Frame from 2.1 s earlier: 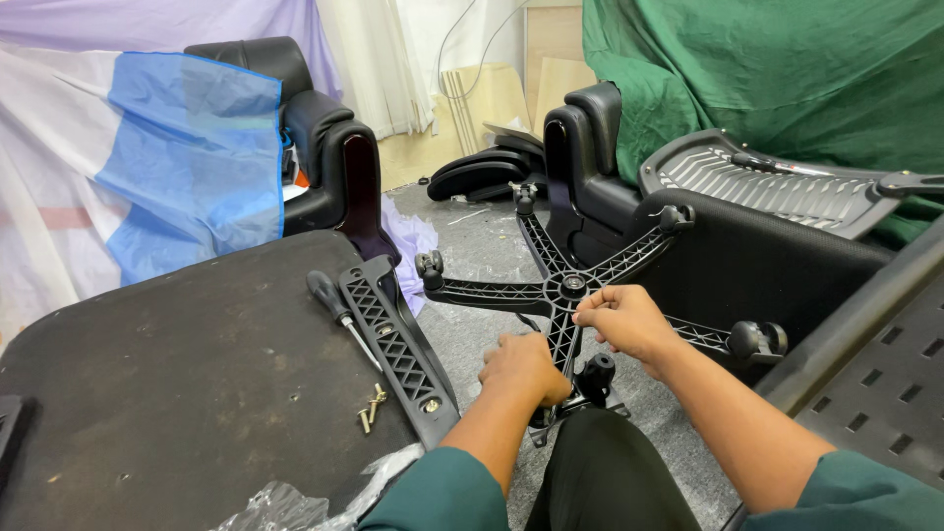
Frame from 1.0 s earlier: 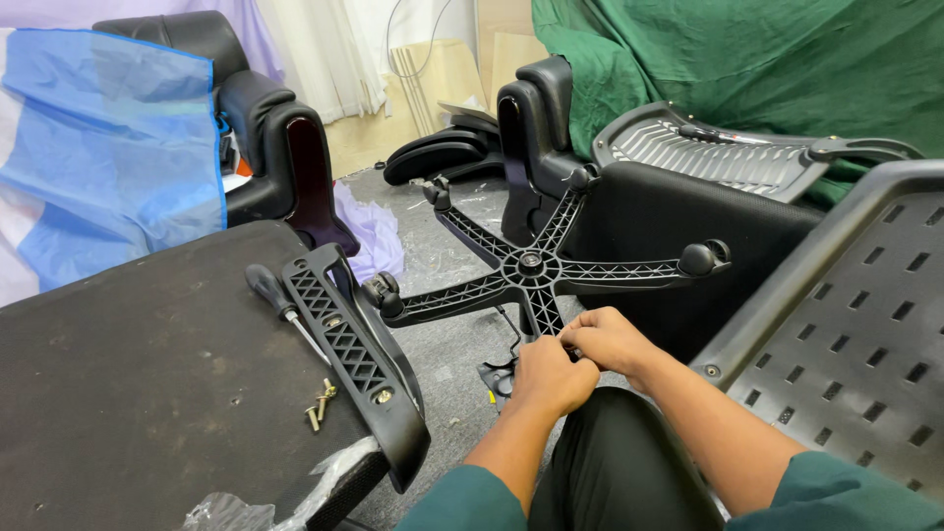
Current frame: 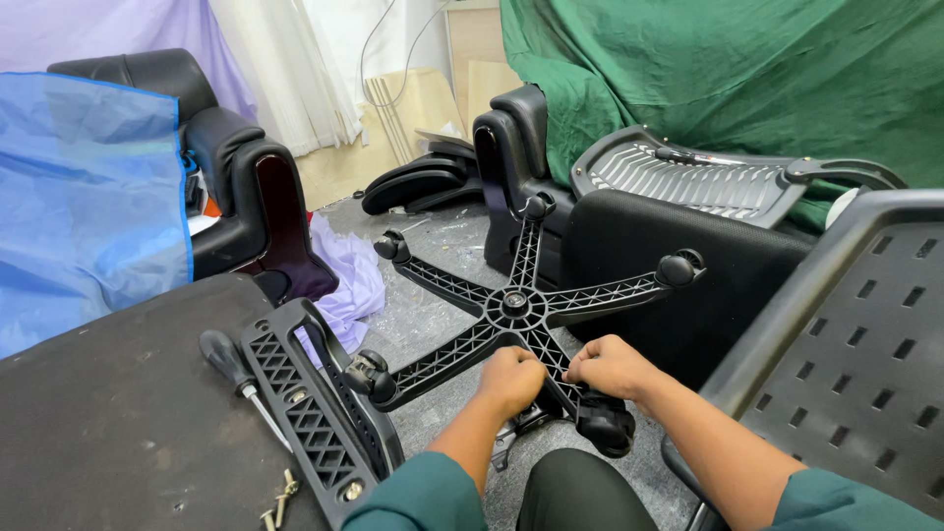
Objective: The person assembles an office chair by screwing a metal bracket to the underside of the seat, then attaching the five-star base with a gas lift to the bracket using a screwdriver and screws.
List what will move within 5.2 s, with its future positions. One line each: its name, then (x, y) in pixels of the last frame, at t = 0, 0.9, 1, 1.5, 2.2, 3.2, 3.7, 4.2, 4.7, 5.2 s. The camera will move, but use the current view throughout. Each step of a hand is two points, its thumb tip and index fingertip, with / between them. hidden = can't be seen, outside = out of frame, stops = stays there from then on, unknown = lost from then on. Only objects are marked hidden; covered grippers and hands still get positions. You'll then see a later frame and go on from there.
five-star chair base with gas lift and bracket: (515, 307) (514, 276) (515, 272) (517, 275) (471, 187) outside outside outside outside outside
left hand: (539, 369)/(537, 367) (470, 343)/(456, 304) (466, 334)/(455, 302) (463, 325)/(455, 313) (407, 251)/(392, 232) (364, 202)/(262, 125) (273, 173)/(262, 189) (177, 182)/(169, 215) (97, 249)/(84, 289) (76, 270)/(67, 302)
right hand: (567, 376)/(571, 377) (557, 372)/(559, 362) (555, 369)/(553, 366) (555, 372)/(558, 361) (530, 267)/(531, 276) outside outside (68, 233)/(134, 147) outside/(20, 229) outside

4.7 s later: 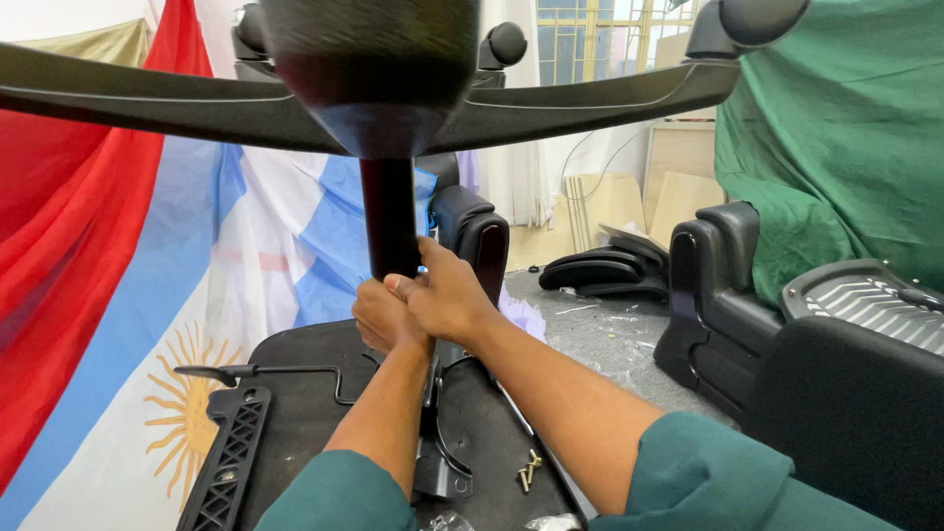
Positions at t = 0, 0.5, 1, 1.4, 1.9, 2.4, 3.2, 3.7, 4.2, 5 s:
five-star chair base with gas lift and bracket: (386, 162) (365, 178) (394, 182) (384, 181) (392, 183) stops
left hand: (415, 272)/(398, 296) (396, 283)/(384, 303) (421, 292)/(409, 303) (418, 329)/(414, 347) (389, 362)/(371, 344) (349, 422)/(346, 419) (360, 430)/(352, 426) (349, 434)/(346, 433) stops
right hand: (393, 281)/(402, 254) (376, 288)/(381, 256) (415, 290)/(420, 256) (451, 393)/(453, 386) (433, 395)/(440, 397) (432, 396)/(442, 399) (435, 380)/(443, 383) (436, 392)/(447, 396) stops

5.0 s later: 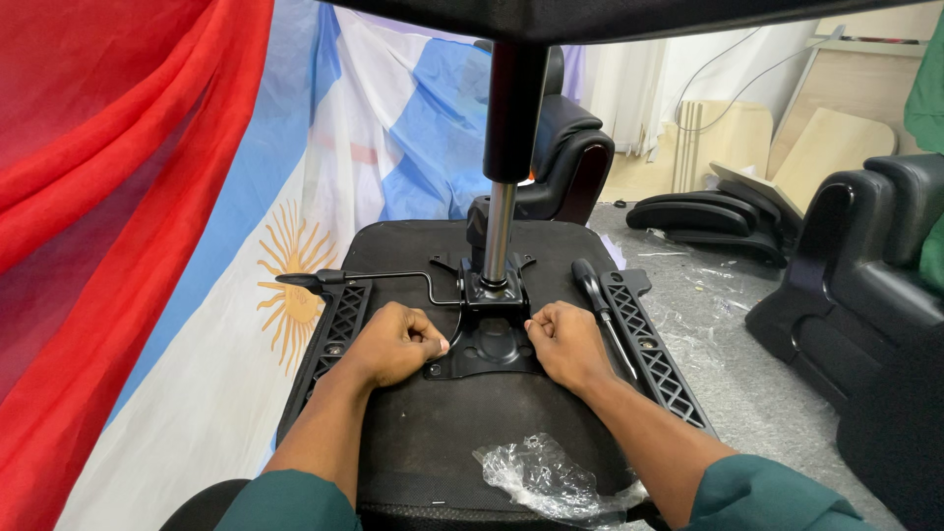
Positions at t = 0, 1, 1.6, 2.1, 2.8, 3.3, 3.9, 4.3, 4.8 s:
left hand: (441, 347)/(439, 349) (441, 354)/(438, 353) (309, 253)/(284, 291) (294, 274)/(312, 290) (303, 256)/(248, 282) (440, 349)/(432, 349) (433, 351)/(431, 348) stops
right hand: (528, 323)/(537, 336) (527, 327)/(538, 337) (523, 326)/(535, 333) (525, 327)/(535, 335) (524, 327)/(534, 334) (525, 327)/(534, 333) (532, 338)/(534, 335) (541, 341)/(534, 329) (530, 340)/(533, 335)

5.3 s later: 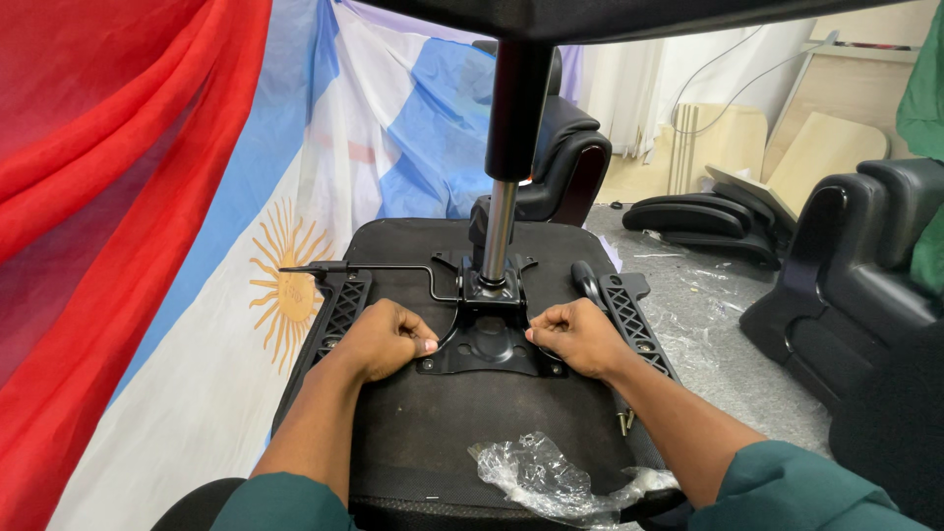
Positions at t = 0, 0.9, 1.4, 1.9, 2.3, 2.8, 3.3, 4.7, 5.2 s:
black-handled screwdriver: (588, 288) (588, 288) (588, 288) (588, 288) (588, 288) (588, 288) (588, 288) (588, 288) (605, 324)
left hand: (433, 345)/(431, 345) (431, 347)/(429, 344) (430, 348)/(430, 343) (431, 347)/(431, 343) (431, 351)/(431, 344) (425, 341)/(427, 345) (430, 341)/(428, 344) (422, 331)/(425, 325) (581, 385)/(578, 368)
right hand: (527, 335)/(534, 342) (528, 336)/(531, 338) (529, 336)/(532, 338) (528, 336)/(532, 337) (529, 337)/(530, 337) (528, 334)/(534, 331) (531, 335)/(534, 333) (608, 336)/(616, 341) (603, 334)/(614, 317)

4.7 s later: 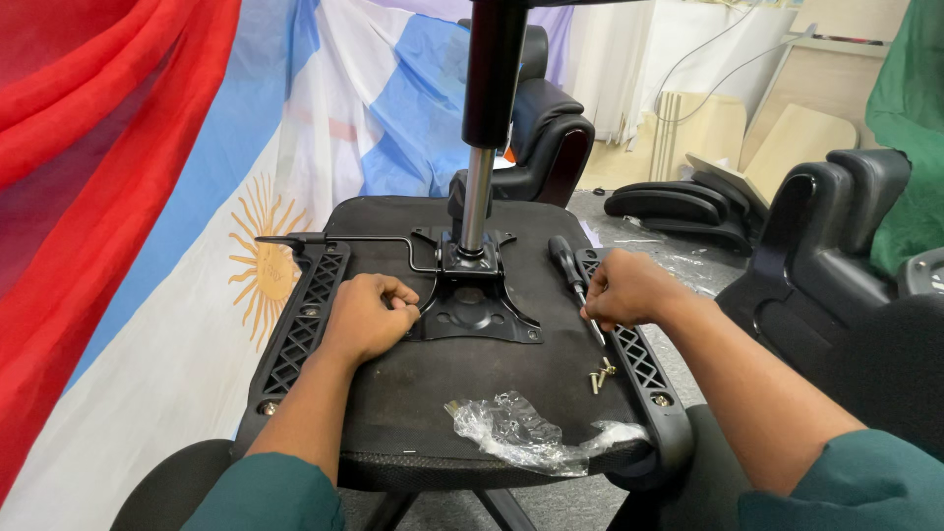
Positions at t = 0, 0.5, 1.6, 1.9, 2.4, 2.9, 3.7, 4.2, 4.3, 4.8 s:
five-star chair base with gas lift and bracket: (491, 81) (503, 61) stops
black-handled screwdriver: (575, 285) (582, 286) (556, 301) (550, 287) (507, 257) (484, 243) (444, 232) (416, 229) stops
brass screw: hidden hidden (429, 309) (411, 317) stops
left hand: (405, 304)/(408, 299) (560, 356)/(557, 340) (423, 310)/(421, 298) (409, 317)/(405, 306) (410, 322)/(409, 306) (406, 325)/(408, 313) stops
right hand: (589, 313)/(596, 317) (584, 312)/(596, 295) (561, 314)/(557, 320) (544, 310)/(539, 294) (504, 256)/(514, 236) (487, 242)/(514, 185) (450, 223)/(465, 160) (417, 223)/(418, 165) (411, 225)/(411, 164) (406, 219)/(408, 159)

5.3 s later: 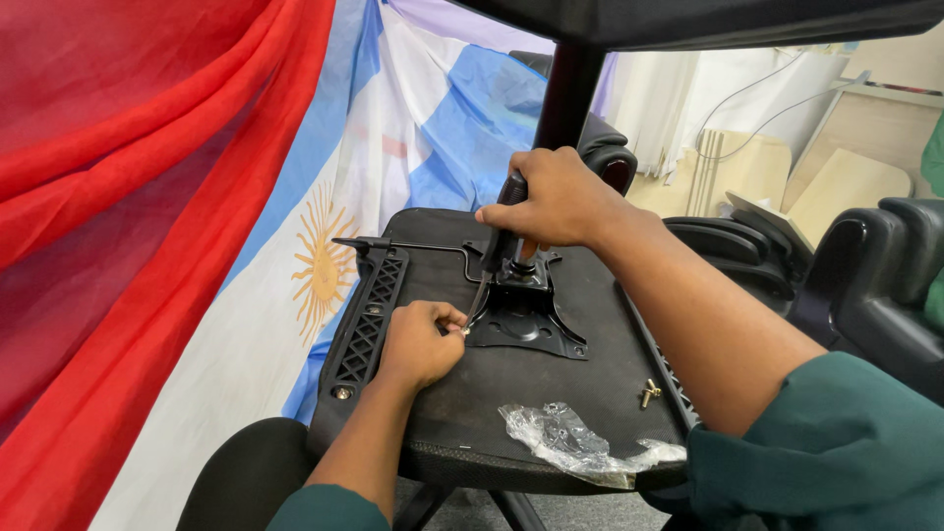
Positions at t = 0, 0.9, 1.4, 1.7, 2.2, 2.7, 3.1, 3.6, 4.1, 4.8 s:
black-handled screwdriver: (494, 251) (487, 250) (500, 252) (503, 251) (498, 257) (500, 258) (492, 267) (486, 268) stops
left hand: (453, 329)/(461, 319) (468, 335)/(455, 327) (464, 332)/(454, 326) (467, 334)/(459, 328) (472, 339)/(465, 333) (473, 344)/(462, 340) (472, 347)/(467, 335) (470, 349)/(469, 336) (475, 352)/(467, 343) (476, 354)/(467, 347)
right hand: (487, 215)/(522, 209) (485, 216)/(498, 199) (501, 218)/(515, 203) (507, 217)/(520, 201) (504, 223)/(512, 201) (501, 228)/(510, 212) (496, 235)/(497, 212) (474, 230)/(495, 211) (483, 232)/(491, 213) (469, 237)/(483, 214)

